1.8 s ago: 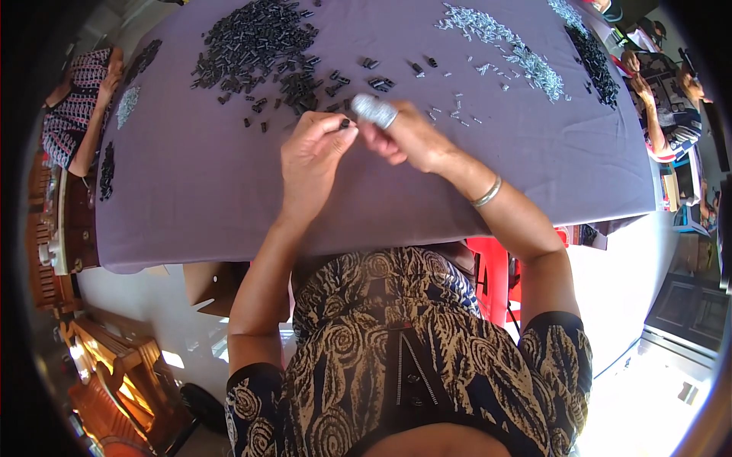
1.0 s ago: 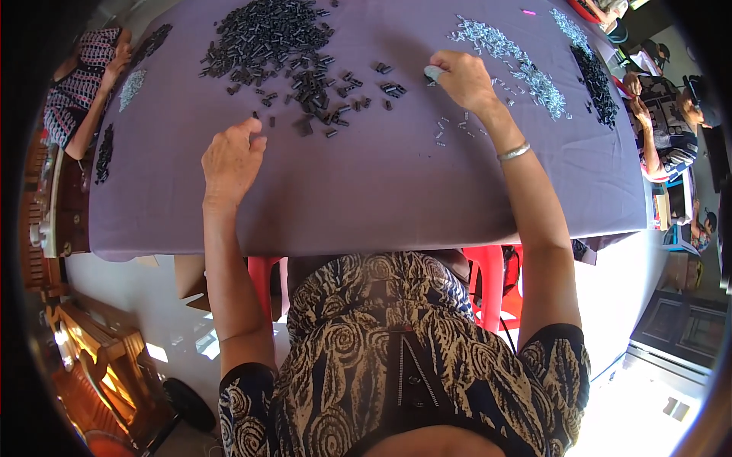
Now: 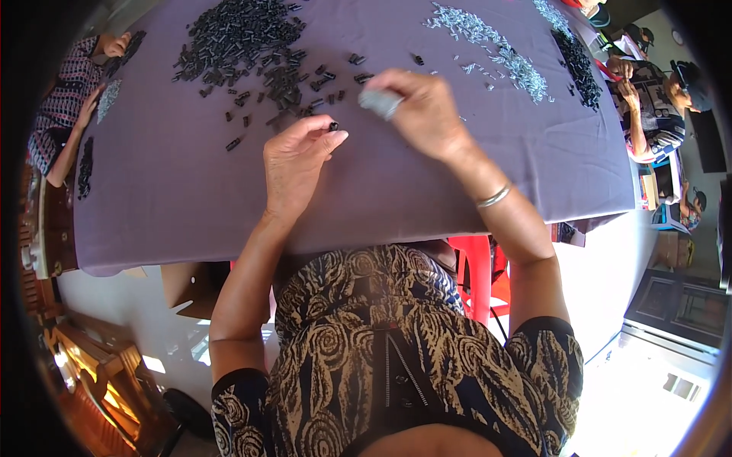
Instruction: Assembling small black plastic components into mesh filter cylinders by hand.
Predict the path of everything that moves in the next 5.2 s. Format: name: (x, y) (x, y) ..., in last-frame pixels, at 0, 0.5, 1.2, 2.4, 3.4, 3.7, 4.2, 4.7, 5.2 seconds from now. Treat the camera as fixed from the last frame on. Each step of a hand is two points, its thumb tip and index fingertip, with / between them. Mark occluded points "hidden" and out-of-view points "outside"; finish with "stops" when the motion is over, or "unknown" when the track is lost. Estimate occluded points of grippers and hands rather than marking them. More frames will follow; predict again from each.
small black plastic cylinder: (333, 126) (351, 127) (356, 135) (350, 127) (320, 110) (334, 114) (344, 116) (347, 118) (341, 120)
left hand: (340, 135)/(337, 123) (354, 137)/(357, 124) (362, 146)/(361, 129) (351, 138)/(354, 124) (316, 117)/(319, 104) (330, 121)/(333, 109) (336, 124)/(344, 111) (339, 124)/(349, 115) (337, 125)/(349, 116)
right hand: (375, 101)/(373, 95) (455, 92)/(453, 85) (388, 116)/(382, 117) (421, 64)/(414, 62) (372, 97)/(373, 94) (365, 98)/(367, 98) (361, 104)/(347, 97) (355, 105)/(345, 103) (345, 113)/(341, 107)

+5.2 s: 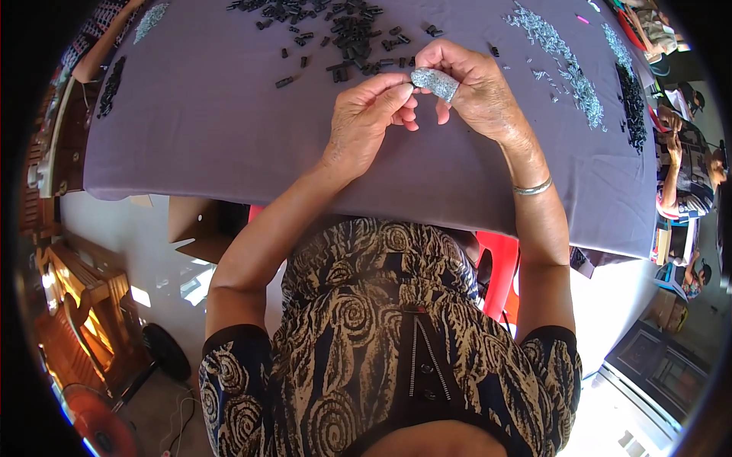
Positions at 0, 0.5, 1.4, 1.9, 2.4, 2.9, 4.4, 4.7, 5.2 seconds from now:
small black plastic cylinder: (411, 83) (401, 79) (414, 74) (413, 82) (412, 90) (340, 45) hidden hidden (268, 84)
left hand: (406, 88)/(417, 83) (399, 82)/(408, 79) (408, 84)/(415, 71) (413, 99)/(422, 87) (419, 98)/(417, 80) (338, 57)/(339, 45) (272, 54)/(272, 44) (281, 63)/(284, 54) (340, 77)/(338, 61)
right hand: (418, 78)/(415, 71) (414, 75)/(405, 70) (425, 61)/(426, 98) (402, 87)/(414, 119) (427, 75)/(419, 103) (437, 46)/(435, 89) (471, 127)/(477, 126) (467, 126)/(475, 126) (468, 119)/(473, 116)

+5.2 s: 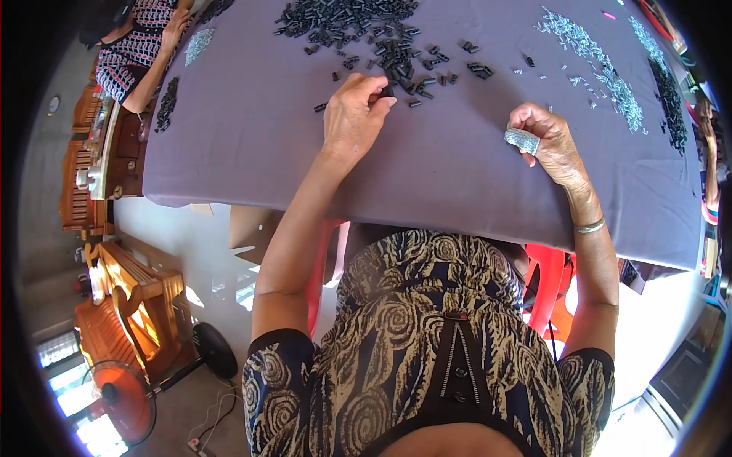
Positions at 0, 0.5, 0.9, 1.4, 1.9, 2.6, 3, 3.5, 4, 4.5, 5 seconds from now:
small black plastic cylinder: hidden (378, 101) (400, 93) (469, 110) (493, 111) (490, 113) (488, 109) (492, 125) (411, 110) (435, 89) (472, 93)
tiny silver metal pin: (506, 137) (503, 130) (502, 130) (507, 121) (499, 111) hidden hidden hidden hidden hidden hidden
left hand: (387, 99)/(384, 84) (376, 107)/(381, 91) (404, 102)/(407, 91) (461, 108)/(467, 102) (484, 112)/(488, 105) (484, 114)/(492, 107) (479, 111)/(488, 105) (486, 128)/(496, 129) (405, 117)/(411, 106) (430, 95)/(434, 87) (468, 98)/(470, 90)
right hand: (510, 133)/(514, 130) (508, 133)/(508, 128) (507, 134)/(504, 129) (514, 124)/(510, 119) (517, 122)/(510, 103) (510, 116)/(494, 97) (496, 118)/(494, 102) (497, 130)/(494, 120) (445, 95)/(432, 88) (458, 91)/(448, 83) (488, 87)/(480, 75)

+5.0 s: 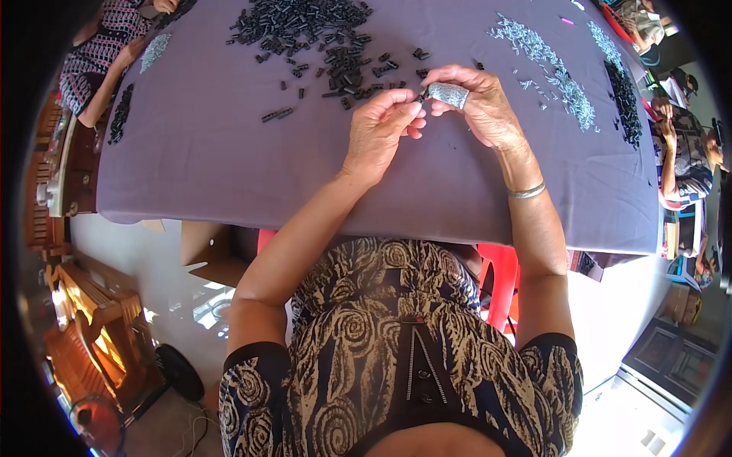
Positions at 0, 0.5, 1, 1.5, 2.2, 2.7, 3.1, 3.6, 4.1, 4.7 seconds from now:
small black plastic cylinder: (420, 99) (419, 101) (413, 101) (404, 92) (415, 95) (412, 101) (410, 105) (407, 112) (334, 113) (260, 122)
left hand: (416, 104)/(418, 97) (415, 108)/(418, 100) (411, 107)/(414, 98) (404, 100)/(407, 92) (409, 104)/(413, 92) (427, 120)/(436, 103) (412, 110)/(422, 111) (403, 122)/(405, 111) (279, 109)/(272, 98) (325, 98)/(322, 95)
right hand: (436, 93)/(429, 82) (430, 96)/(424, 92) (428, 100)/(421, 91) (425, 97)/(411, 83) (444, 71)/(414, 123) (427, 104)/(414, 131) (417, 105)/(419, 140) (421, 94)/(403, 136) (459, 61)/(448, 100) (444, 69)/(443, 98)

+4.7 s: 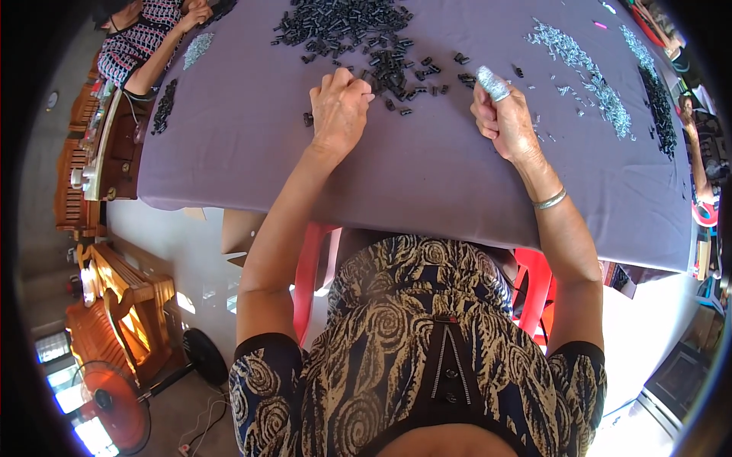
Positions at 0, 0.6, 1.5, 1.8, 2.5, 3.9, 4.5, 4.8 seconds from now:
small black plastic cylinder: hidden hidden hidden hidden hidden (468, 124) (451, 107) (451, 111)
left hand: (371, 98)/(368, 95) (431, 100)/(436, 99) (441, 129)/(435, 124) (447, 139)/(438, 137) (457, 135)/(450, 133) (467, 130)/(469, 113) (450, 114)/(453, 102) (452, 117)/(456, 107)
right hand: (484, 72)/(484, 100) (444, 108)/(441, 93) outside (533, 0)/(525, 1) (556, 115)/(555, 109) (485, 129)/(477, 105) (525, 75)/(523, 68) (514, 82)/(509, 76)

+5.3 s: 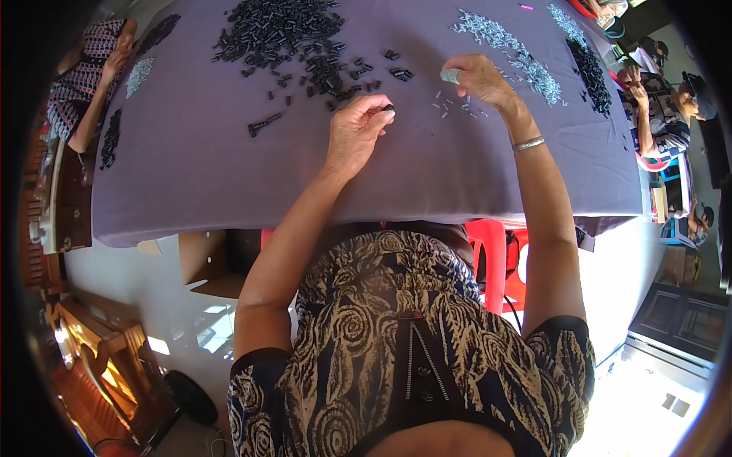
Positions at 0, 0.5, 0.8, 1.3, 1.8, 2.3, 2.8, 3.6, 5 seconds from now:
small black plastic cylinder: (389, 107) (389, 110) (388, 106) (387, 107) (385, 104) (383, 106) (382, 104) (379, 102) (378, 97)
left hand: (390, 113)/(393, 103) (392, 116)/(392, 106) (391, 113)/(390, 100) (391, 113)/(389, 102) (388, 112)/(386, 99) (388, 112)/(385, 99) (389, 111)/(386, 100) (383, 107)/(380, 94) (379, 103)/(377, 91)
right hand: (449, 77)/(447, 80) (443, 96)/(444, 95) (416, 145)/(424, 137) (407, 107)/(405, 108) (398, 97)/(394, 95) (395, 99)/(390, 97) (387, 102)/(389, 105) (429, 64)/(423, 60) (391, 81)/(388, 81)

